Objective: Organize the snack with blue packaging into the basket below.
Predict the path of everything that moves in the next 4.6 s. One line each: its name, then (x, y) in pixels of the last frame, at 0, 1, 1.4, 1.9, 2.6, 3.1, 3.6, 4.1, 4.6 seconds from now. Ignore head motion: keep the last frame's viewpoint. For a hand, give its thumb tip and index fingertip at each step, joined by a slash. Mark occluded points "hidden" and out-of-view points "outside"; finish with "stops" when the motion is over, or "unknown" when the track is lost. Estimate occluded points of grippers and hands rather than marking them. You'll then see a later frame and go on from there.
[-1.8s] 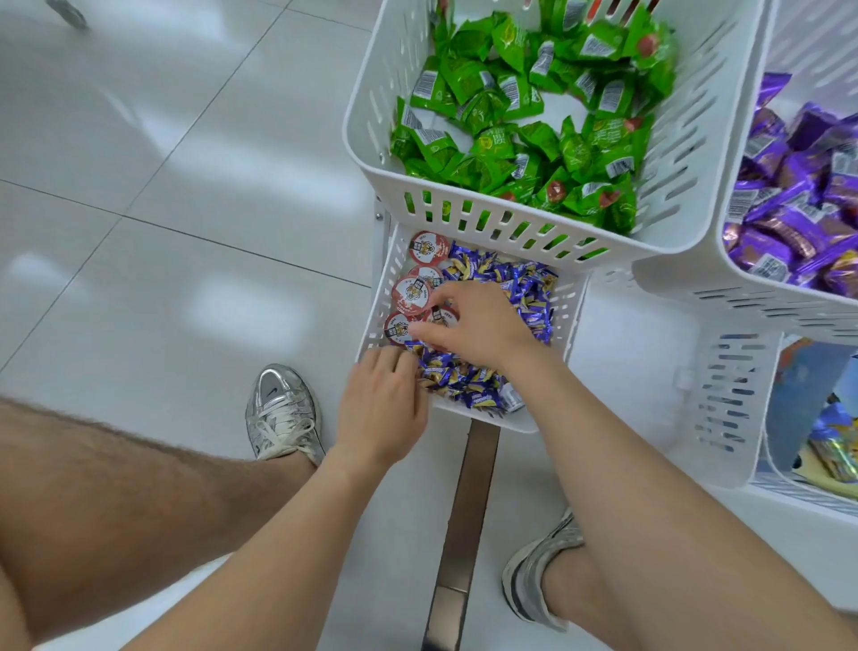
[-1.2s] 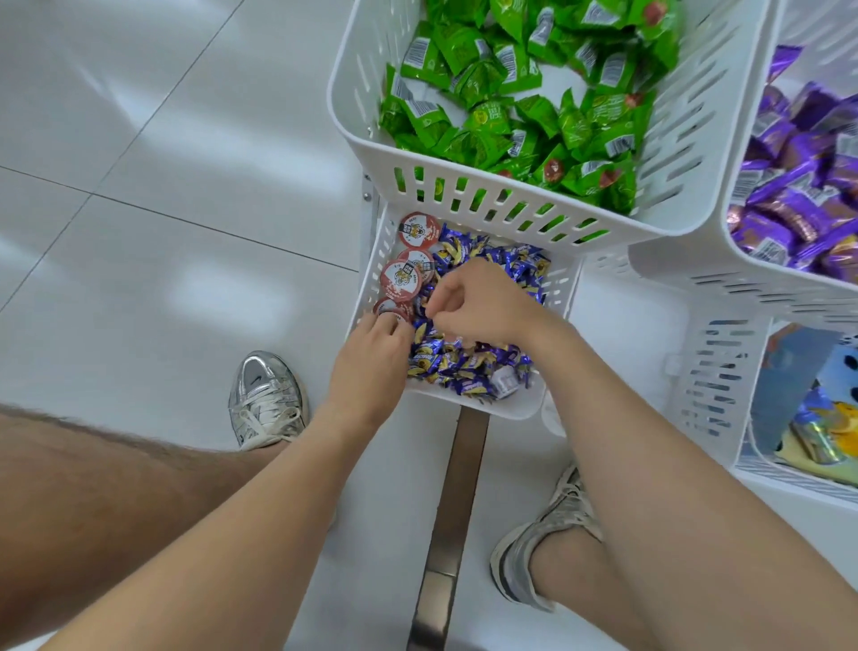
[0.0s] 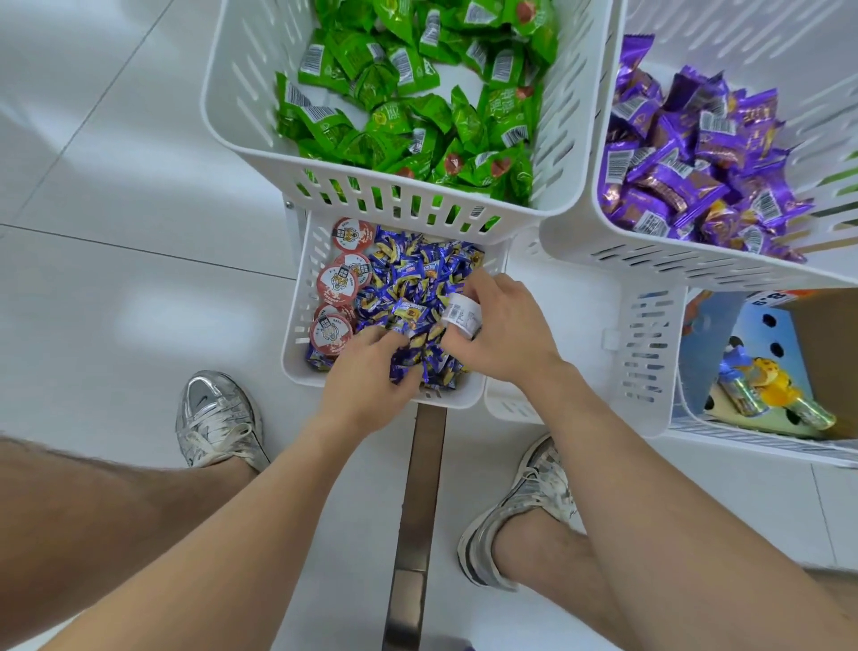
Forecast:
small red-lidded snack cup: (461, 315) (354, 251) (342, 245) (342, 245) (342, 245) (342, 245) (342, 245) hidden hidden
small red-lidded snack cup: hidden hidden hidden hidden (395, 327) (391, 287) (347, 223) (337, 241) (337, 241)
left hand: (415, 368)/(406, 342) (314, 344)/(320, 324) (330, 349)/(334, 341) (404, 337)/(393, 334) (387, 323)/(376, 315) (363, 295)/(376, 295) (354, 349)/(349, 296) (351, 346)/(354, 328) (385, 361)/(410, 317)
right hand: (451, 329)/(473, 307) (345, 265)/(352, 259) (379, 263)/(361, 248) (439, 345)/(432, 340) (465, 331)/(453, 327) (382, 307)/(388, 283) (347, 242)/(353, 234) (411, 283)/(407, 255) (401, 376)/(404, 344)

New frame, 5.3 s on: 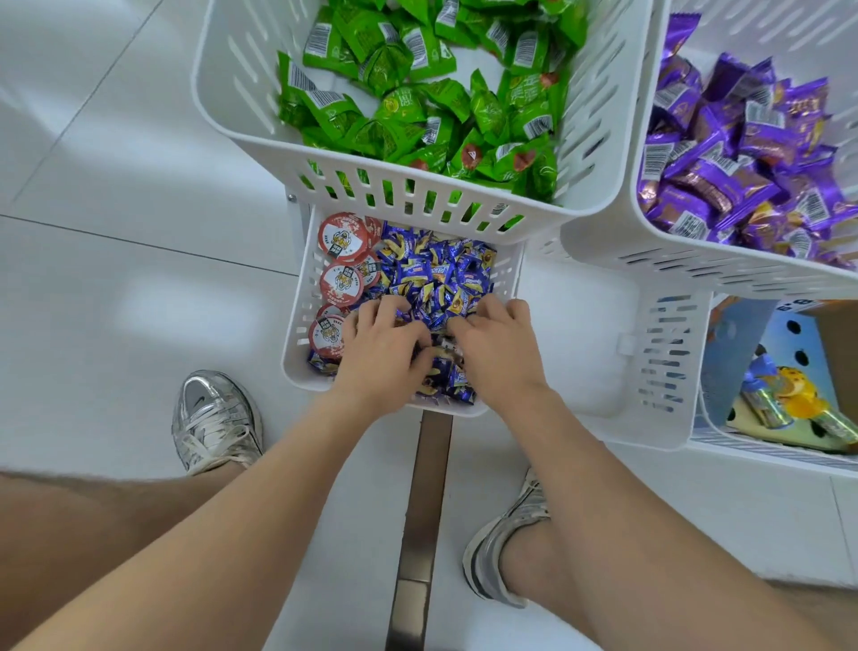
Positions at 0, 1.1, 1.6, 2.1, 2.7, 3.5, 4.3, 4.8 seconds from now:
small red-lidded snack cup: hidden hidden hidden hidden (376, 293) (326, 302) (330, 305) hidden
left hand: (430, 352)/(426, 346) (449, 354)/(456, 333) (459, 360)/(423, 350) (449, 337)/(441, 322) (377, 352)/(352, 340) (374, 353)/(370, 338) (379, 355)/(380, 331) (380, 341)/(364, 299)
right hand: (486, 357)/(470, 345) (494, 349)/(510, 331) (493, 349)/(508, 331) (459, 373)/(450, 312) (363, 313)/(369, 264) (392, 338)/(418, 285) (416, 366)/(420, 322) (456, 318)/(426, 279)

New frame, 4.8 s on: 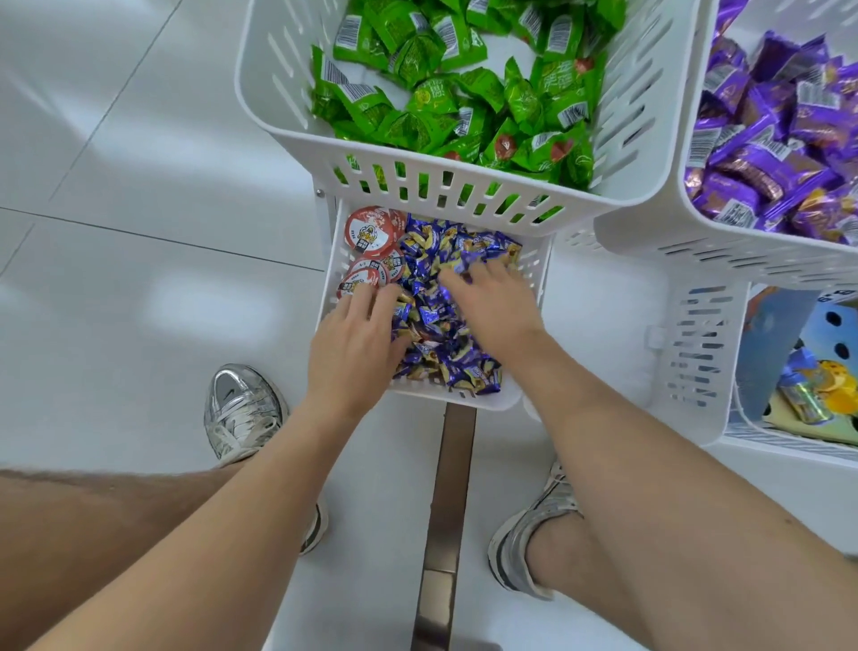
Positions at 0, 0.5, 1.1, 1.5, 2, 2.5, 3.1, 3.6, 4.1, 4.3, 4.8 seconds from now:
small red-lidded snack cup: hidden hidden (441, 307) (366, 282) (359, 288) (358, 286) (361, 286) (359, 293) (358, 295) (355, 297) (361, 310)
left hand: (407, 336)/(391, 294) (385, 339)/(368, 312) (359, 338)/(355, 316) (373, 348)/(349, 322) (370, 355)/(351, 304) (366, 354)/(359, 298) (363, 360)/(363, 294) (368, 356)/(363, 294) (378, 353)/(363, 295) (380, 359)/(359, 294) (388, 360)/(356, 311)
right hand: (482, 312)/(451, 273) (402, 351)/(413, 319) (468, 304)/(468, 316) (382, 291)/(385, 290) (394, 289)/(387, 279) (367, 364)/(411, 297) (437, 343)/(423, 315) (409, 336)/(395, 312) (415, 346)/(407, 317) (400, 344)/(400, 325) (412, 345)/(420, 286)

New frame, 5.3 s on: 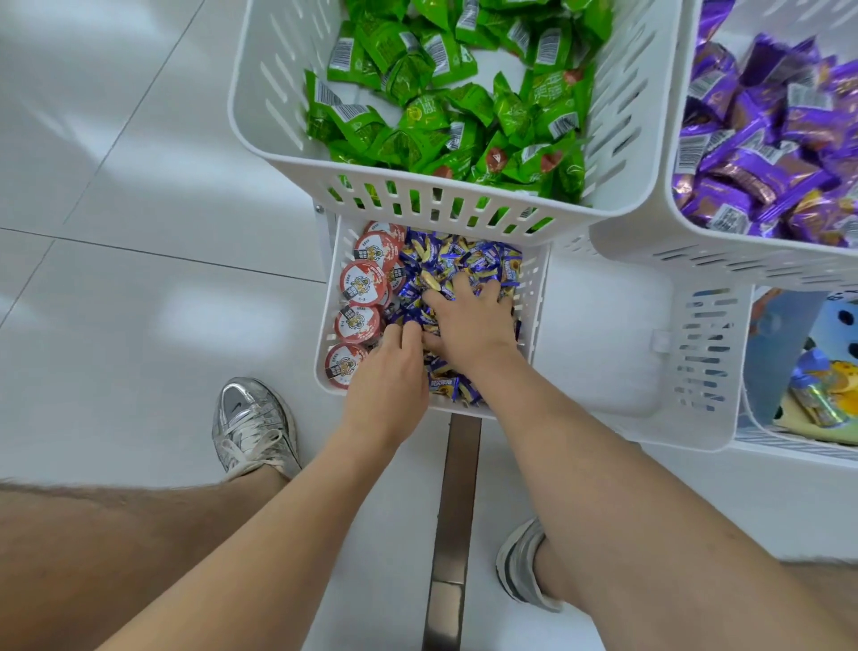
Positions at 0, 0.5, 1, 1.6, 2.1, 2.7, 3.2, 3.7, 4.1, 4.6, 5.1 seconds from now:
handful of blue-wrapped candies: hidden (501, 280) (604, 324) (612, 385) (612, 385) (612, 385) (612, 385) hidden hidden hidden hidden
handful of blue-wrapped candies: hidden hidden hidden hidden (470, 336) (433, 321) (574, 340) (582, 370) hidden hidden hidden
handful of blue-wrapped candies: hidden hidden hidden hidden (505, 327) (474, 305) (619, 364) hidden hidden hidden hidden
handful of blue-wrapped candies: hidden hidden hidden hidden hidden hidden hidden hidden hidden (519, 302) (601, 365)
handful of blue-wrapped candies: hidden hidden hidden hidden hidden hidden hidden hidden hidden (482, 353) (477, 322)
left hand: (411, 368)/(414, 353) (481, 388)/(443, 320) (474, 355)/(491, 319) (515, 397)/(466, 315) (480, 343)/(476, 314) (446, 335)/(439, 300) (584, 348)/(578, 329) (550, 325)/(561, 328) (428, 351)/(444, 323) (506, 372)/(493, 327) (489, 322)/(479, 311)
right hand: (427, 334)/(436, 299) (477, 296)/(493, 263) (579, 318)/(586, 315) (496, 341)/(482, 314) (522, 337)/(512, 308) (484, 306)/(479, 283) (629, 346)/(633, 363) (644, 326)/(615, 330) (461, 367)/(449, 316) (514, 312)/(515, 283) (592, 340)/(586, 337)

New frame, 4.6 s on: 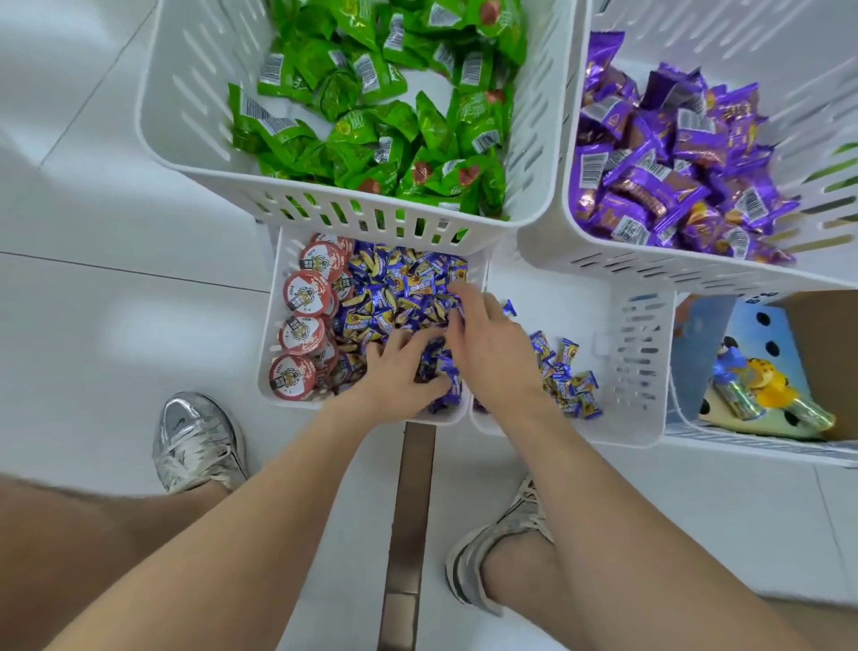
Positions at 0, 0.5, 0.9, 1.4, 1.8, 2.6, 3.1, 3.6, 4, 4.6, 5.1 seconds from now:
handful of blue-wrapped candies: (453, 309) (537, 368) (560, 382) hidden hidden hidden hidden hidden hidden hidden hidden
handful of blue-wrapped candies: (429, 360) (421, 329) (524, 330) (546, 359) hidden hidden hidden hidden hidden hidden hidden
handful of blue-wrapped candies: hidden hidden hidden hidden hidden (410, 299) (389, 315) (418, 297) (546, 327) (535, 347) (535, 347)
left hand: (451, 378)/(440, 334) (432, 329)/(424, 319) (539, 336)/(527, 326) (522, 331)/(550, 324) (398, 317)/(394, 286) (394, 321)/(408, 293) (352, 354)/(365, 310) (404, 361)/(401, 329) (413, 371)/(407, 325) (398, 385)/(395, 323) (400, 396)/(387, 340)
right hand: (456, 319)/(456, 291) (533, 345)/(528, 342) (576, 336)/(567, 342) (595, 337)/(577, 321) (420, 354)/(416, 318) (410, 323)/(421, 304) (371, 359)/(379, 302) (413, 293)/(427, 276) (532, 319)/(547, 321) (418, 376)/(406, 321) (421, 351)/(399, 317)

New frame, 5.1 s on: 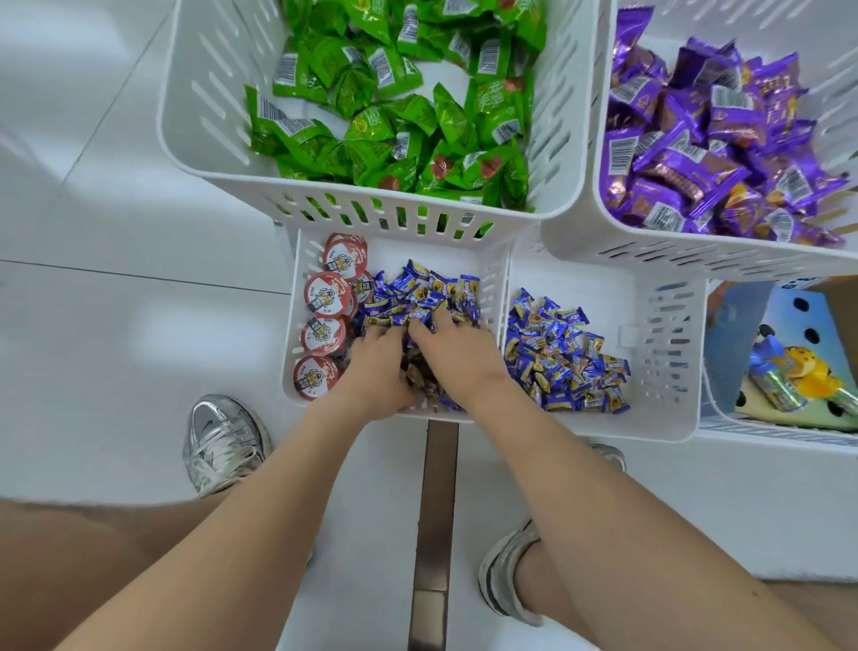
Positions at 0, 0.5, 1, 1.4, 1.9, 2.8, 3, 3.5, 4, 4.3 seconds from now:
handful of blue-wrapped candies: (426, 325) (526, 312) (564, 327) (564, 327) hidden hidden hidden hidden hidden hidden
handful of blue-wrapped candies: hidden hidden hidden hidden (422, 331) (383, 298) (424, 289) (560, 325) hidden hidden
handful of blue-wrapped candies: hidden hidden hidden hidden hidden (432, 324) (484, 312) (585, 345) (576, 346) (576, 346)
left hand: (422, 395)/(407, 339) (443, 370)/(443, 334) (475, 406)/(482, 310) (463, 391)/(471, 340) (431, 342)/(432, 333) (381, 305)/(391, 285) (425, 294)/(435, 272) (569, 335)/(566, 305) (422, 339)/(410, 327) (426, 349)/(395, 296)
right hand: (442, 349)/(419, 316) (519, 303)/(517, 294) (582, 329)/(578, 316) (553, 336)/(532, 331) (502, 346)/(497, 334) (434, 338)/(434, 348) (484, 308)/(485, 305) (613, 337)/(604, 337) (513, 307)/(494, 307) (440, 317)/(427, 282)

